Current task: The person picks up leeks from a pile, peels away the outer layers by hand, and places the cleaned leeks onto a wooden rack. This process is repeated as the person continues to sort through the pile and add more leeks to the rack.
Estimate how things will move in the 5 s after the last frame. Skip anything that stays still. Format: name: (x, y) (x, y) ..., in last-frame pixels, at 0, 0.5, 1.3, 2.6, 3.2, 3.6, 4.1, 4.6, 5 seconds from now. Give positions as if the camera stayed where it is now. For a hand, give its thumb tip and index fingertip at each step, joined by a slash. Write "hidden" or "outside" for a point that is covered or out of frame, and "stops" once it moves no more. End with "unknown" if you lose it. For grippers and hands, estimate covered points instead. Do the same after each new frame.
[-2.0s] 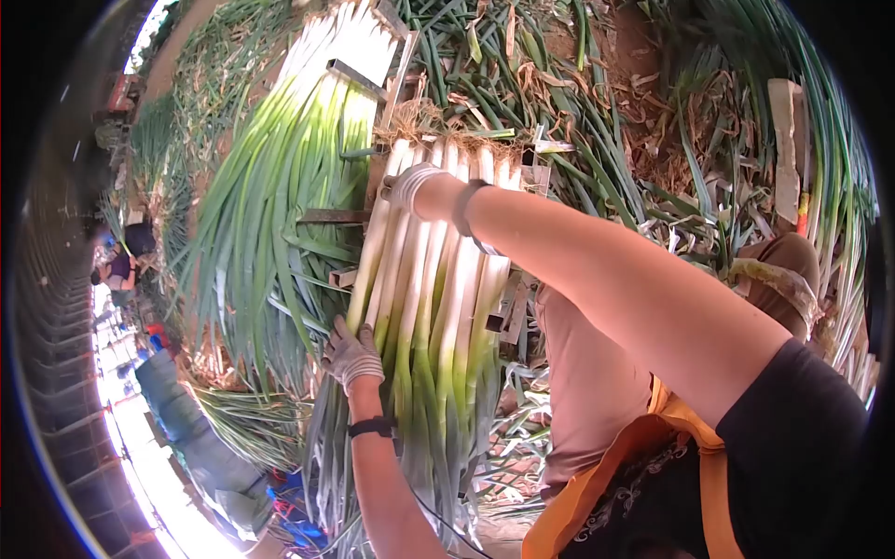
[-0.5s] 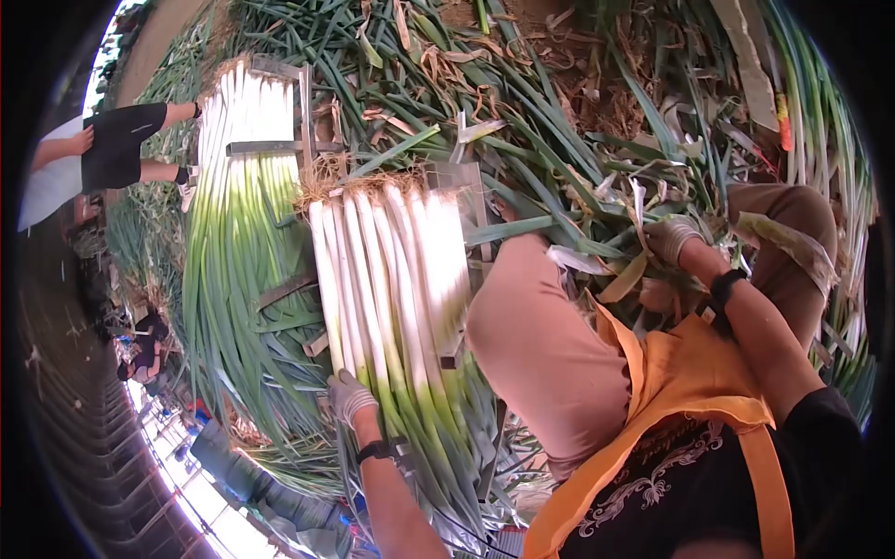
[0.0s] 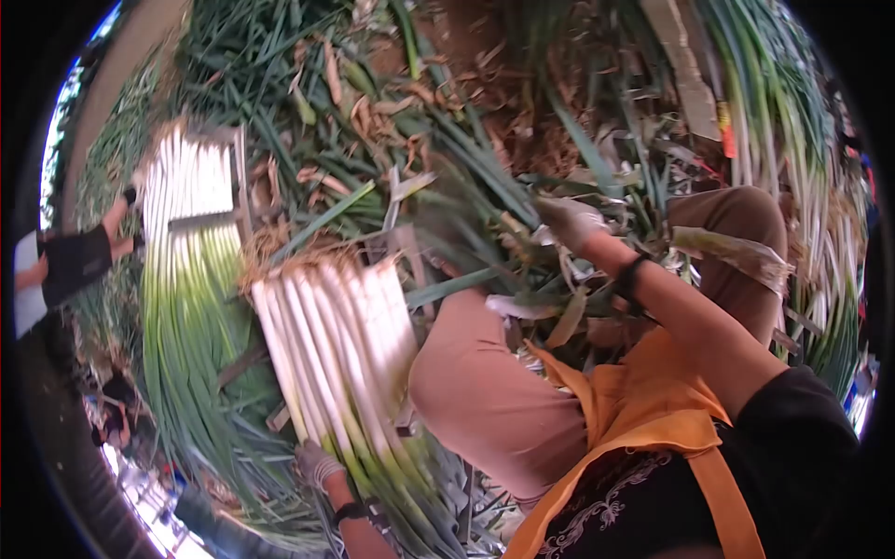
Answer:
bunch of loose green leek leaves: (496, 189) (531, 275) (473, 178) (435, 209) (432, 190) (349, 84) hidden hidden hidden
left hand: (306, 441)/(304, 450) (291, 445)/(286, 449) (518, 156)/(505, 144) (449, 184)/(440, 174) (449, 175)/(440, 167) (390, 156)/(379, 146) (431, 143)/(428, 137) (484, 133)/(482, 136) (464, 155)/(467, 163)
right hand: (543, 216)/(541, 209) (597, 356)/(598, 353) (518, 219)/(517, 223) (487, 221)/(490, 220) (483, 224)/(484, 221) (392, 157)/(391, 149) (593, 123)/(592, 124) (598, 227)/(590, 214) (588, 169)/(588, 179)

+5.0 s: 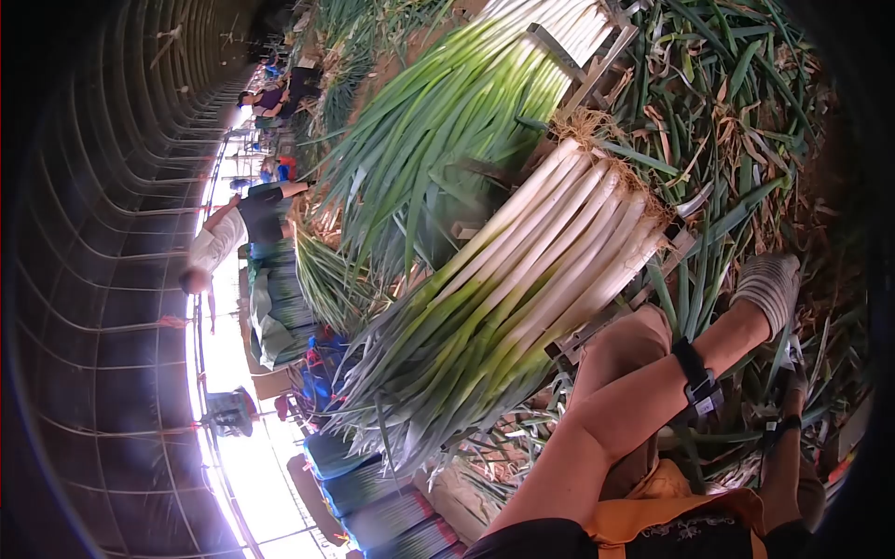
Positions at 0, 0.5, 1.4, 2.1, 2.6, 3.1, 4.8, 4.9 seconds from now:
bunch of leek leaves and pale peelings: hidden hidden hidden (721, 396) (735, 406) (720, 384) (731, 375) (732, 370)
left hand: (790, 273)/(784, 277) (780, 289)/(777, 283) (774, 296)/(771, 292) (779, 340)/(779, 327) (743, 377)/(739, 358) (665, 374)/(644, 371) (662, 347)/(662, 345) (653, 333)/(658, 331)
right hand: (792, 358)/(784, 362) (767, 368)/(758, 367) (749, 370)/(750, 358) (736, 395)/(735, 393) (758, 429)/(761, 420) (744, 451)/(743, 448) (752, 432)/(748, 435) (756, 427)/(750, 430)

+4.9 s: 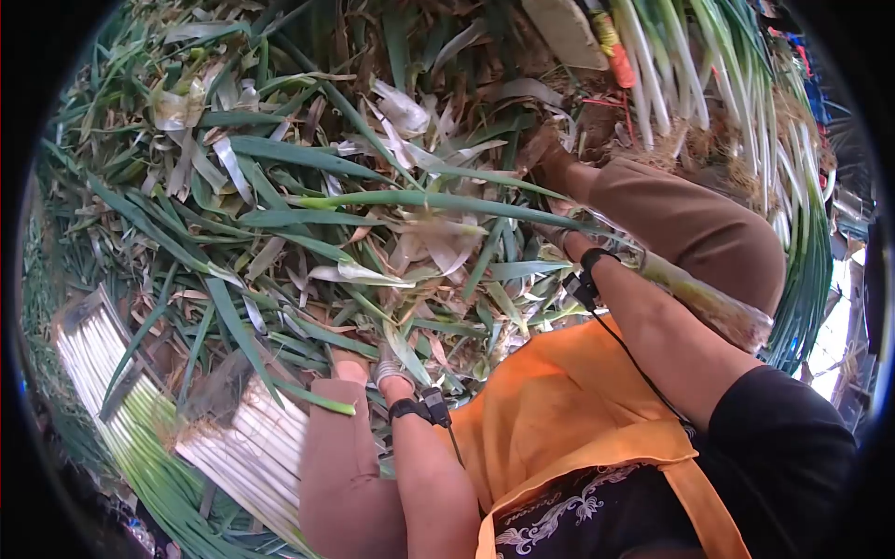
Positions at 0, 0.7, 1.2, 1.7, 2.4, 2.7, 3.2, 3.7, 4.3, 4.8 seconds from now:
bunch of leek leaves and pale peelings: (434, 252) (401, 233) (354, 224) (129, 89) hidden hidden hidden hidden hidden hidden
handful of leek leaves and peelings: hidden hidden hidden hidden (475, 272) (447, 285) (257, 224) (101, 77) hidden hidden
clump of leek leaf scraps: hidden hidden hidden hidden hidden hidden hidden (358, 196) (331, 216) (334, 254)
left hand: (371, 354)/(374, 340) (380, 329)/(391, 317) (263, 319)/(275, 293) (372, 345)/(372, 339) (383, 368)/(391, 368) (429, 333)/(438, 333) (244, 284)/(259, 264) (266, 292)/(269, 280) (327, 240)/(287, 229) (347, 269)/(343, 266)
right hand: (506, 236)/(512, 237) (460, 230)/(467, 242) (388, 242)/(358, 216) (521, 239)/(524, 223) (548, 237)/(570, 225) (467, 281)/(492, 292) (225, 240)/(229, 205) (425, 97)/(431, 58) (328, 272)/(331, 266) (425, 199)/(428, 192)

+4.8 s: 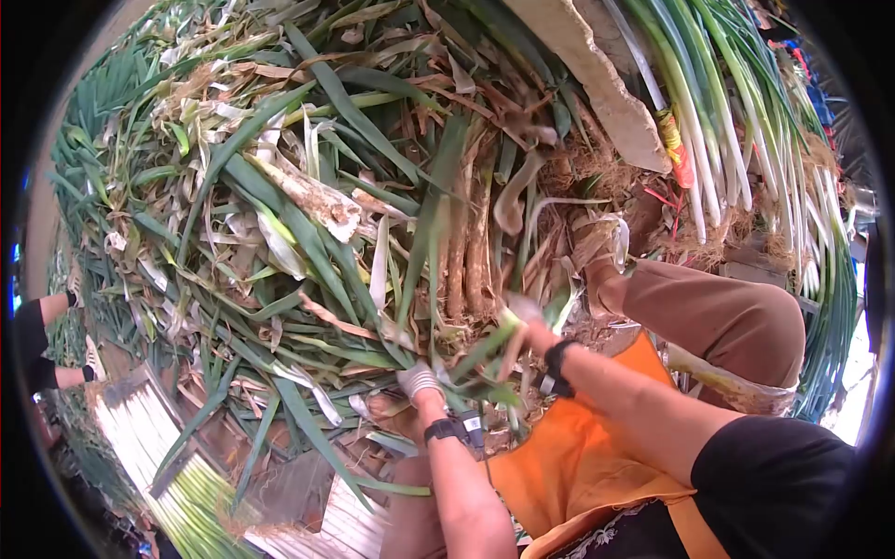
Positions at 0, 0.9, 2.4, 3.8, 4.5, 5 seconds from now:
leek with long green leaves: hidden hidden hidden (482, 205) (640, 204) (666, 458)
clump of leek leaf scraps: (406, 356) (407, 395) (124, 274) (137, 299) hidden hidden
left hand: (416, 368)/(411, 364) (423, 406)/(428, 397) (276, 470)/(257, 439) (438, 501)/(410, 472) (509, 417)/(496, 398) (581, 462)/(595, 433)
right hand: (497, 305)/(497, 294) (465, 432)/(456, 409) (139, 306)/(145, 298) (448, 265)/(451, 275) (642, 289)/(636, 321) outside

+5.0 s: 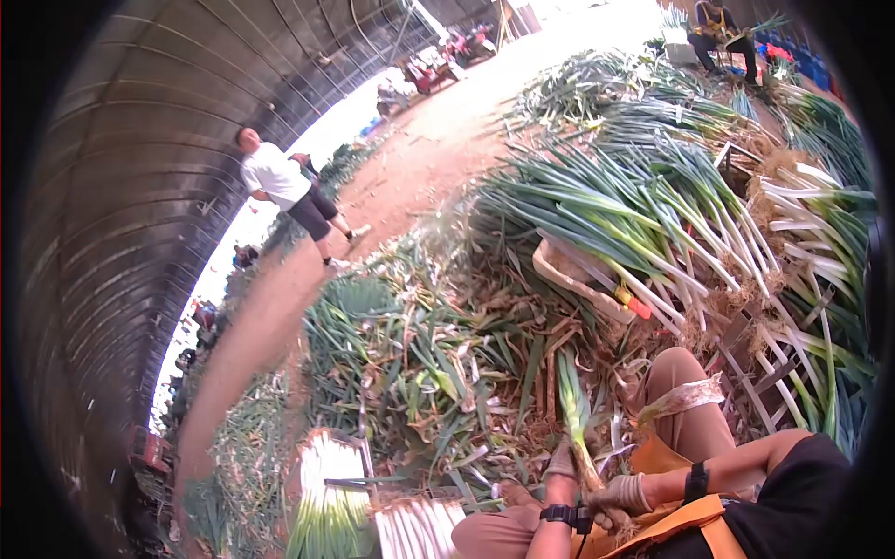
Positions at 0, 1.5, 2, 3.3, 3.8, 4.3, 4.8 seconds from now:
leek with long green leaves: (572, 408) (463, 469) (475, 453) (454, 491) (465, 491) (470, 482) (470, 482)
left hand: (561, 441)/(579, 438) (500, 486)/(500, 458) (515, 483)/(517, 458) (501, 504)/(505, 505) (516, 511)/(518, 518) (518, 524)/(516, 517) (535, 509)/(529, 508)
right hand: (585, 503)/(590, 515) (579, 532)/(579, 513) (585, 540)/(578, 525) (587, 551)/(595, 542) (591, 550)/(598, 544) stops

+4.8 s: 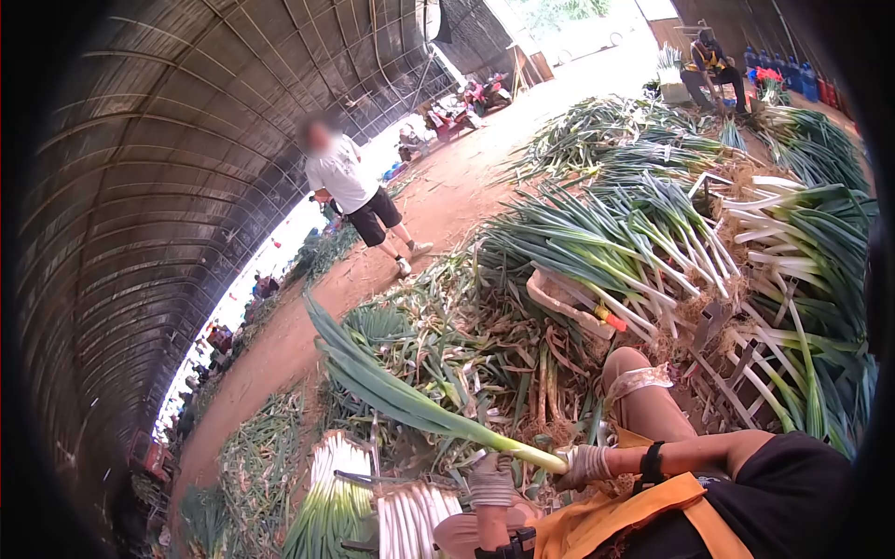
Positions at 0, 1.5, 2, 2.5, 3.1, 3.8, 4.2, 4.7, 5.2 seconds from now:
leek with long green leaves: (456, 426) (417, 477) (369, 444) (378, 420) (390, 428) (438, 400) (447, 410) (412, 412) (443, 424)
left hand: (507, 454)/(504, 459) (441, 470)/(439, 449) (383, 425)/(375, 418) (379, 396)/(383, 397) (402, 406)/(405, 410) (417, 423)/(403, 415) (496, 436)/(494, 428) (417, 433)/(429, 400) (453, 433)/(473, 419)
right hand: (557, 490)/(562, 483) (538, 477)/(544, 478) (607, 463)/(605, 462) (532, 462)/(505, 442) (559, 467)/(554, 463) (508, 474)/(508, 468) (520, 473)/(517, 463) (507, 476)/(499, 475) (535, 493)/(525, 492)

